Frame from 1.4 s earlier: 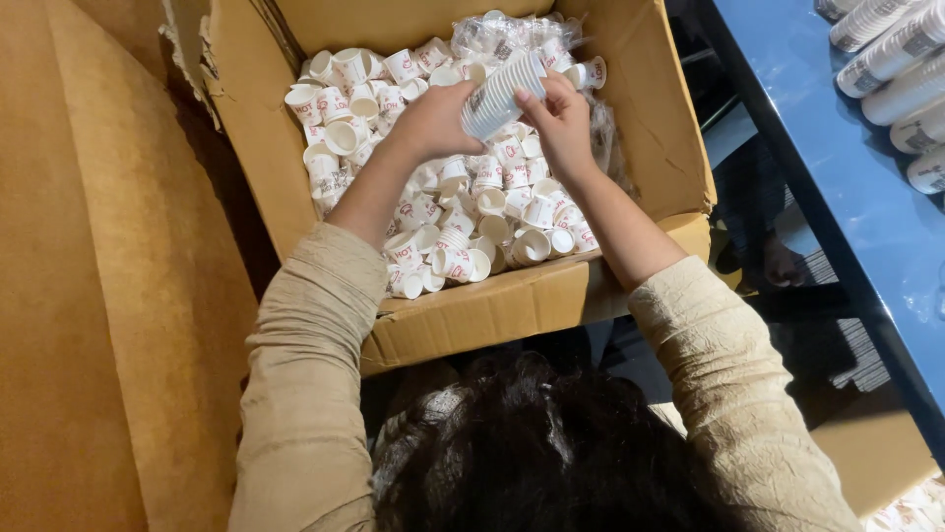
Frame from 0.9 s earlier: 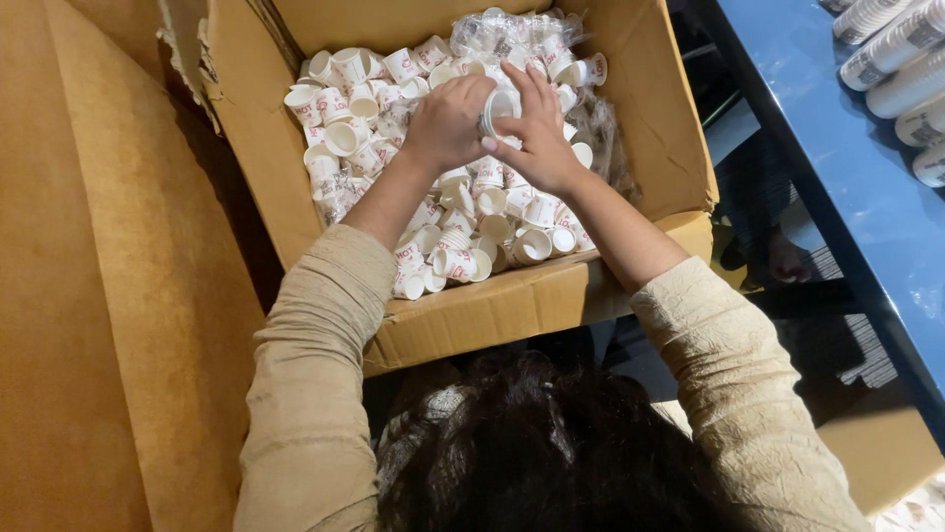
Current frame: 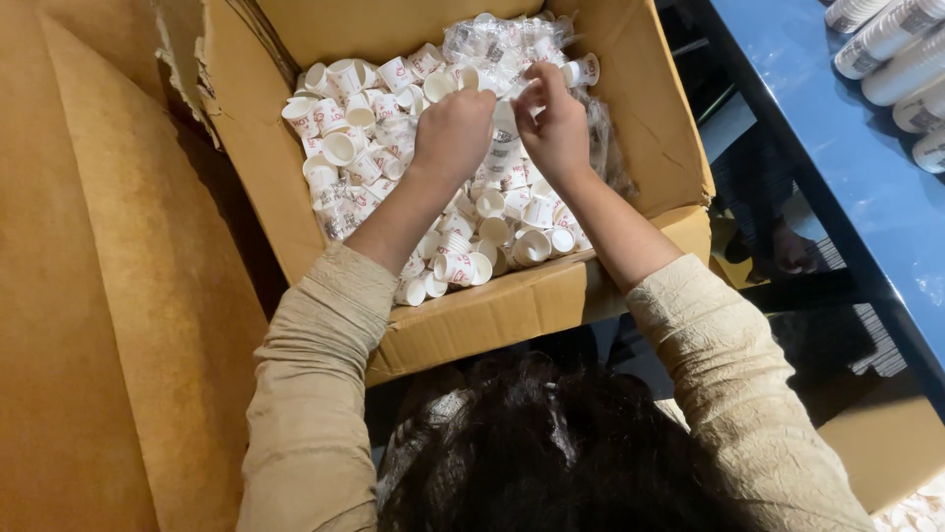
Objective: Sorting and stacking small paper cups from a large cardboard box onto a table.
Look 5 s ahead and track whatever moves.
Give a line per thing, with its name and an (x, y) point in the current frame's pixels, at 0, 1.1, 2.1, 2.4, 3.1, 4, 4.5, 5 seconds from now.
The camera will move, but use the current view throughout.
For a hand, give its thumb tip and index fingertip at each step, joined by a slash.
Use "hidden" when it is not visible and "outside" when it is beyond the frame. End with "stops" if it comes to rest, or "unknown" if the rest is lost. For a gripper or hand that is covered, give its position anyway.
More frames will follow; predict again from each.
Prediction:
stack of paper cups in clear plastic sleeve: (502, 133) (513, 140) (521, 108) (522, 127) (525, 123) (708, 74) outside outside
left hand: (487, 109)/(483, 111) (511, 105)/(501, 91) (502, 93)/(506, 84) (502, 96)/(502, 89) (492, 117)/(490, 108) (710, 77)/(704, 34) (940, 157)/outside outside
right hand: (515, 107)/(525, 79) (488, 156)/(496, 74) (507, 117)/(528, 72) (493, 130)/(522, 75) (526, 86)/(553, 70) (673, 116)/(733, 50) (928, 148)/outside outside

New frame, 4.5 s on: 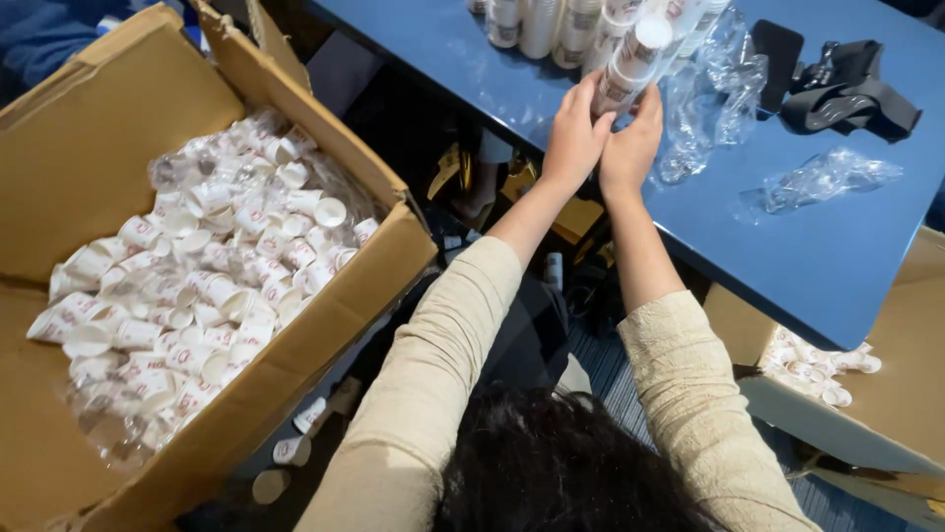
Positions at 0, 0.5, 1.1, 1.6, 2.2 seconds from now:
stack of paper cups in clear plastic sleeve: (631, 66) (651, 57) hidden hidden hidden
left hand: (615, 113)/(600, 66) (621, 115)/(591, 68) (159, 202)/(129, 182) (267, 306)/(272, 304) (293, 329)/(264, 292)
right hand: (605, 110)/(643, 76) (626, 117)/(666, 83) (156, 208)/(131, 196) (318, 224)/(320, 219) (371, 266)/(361, 252)

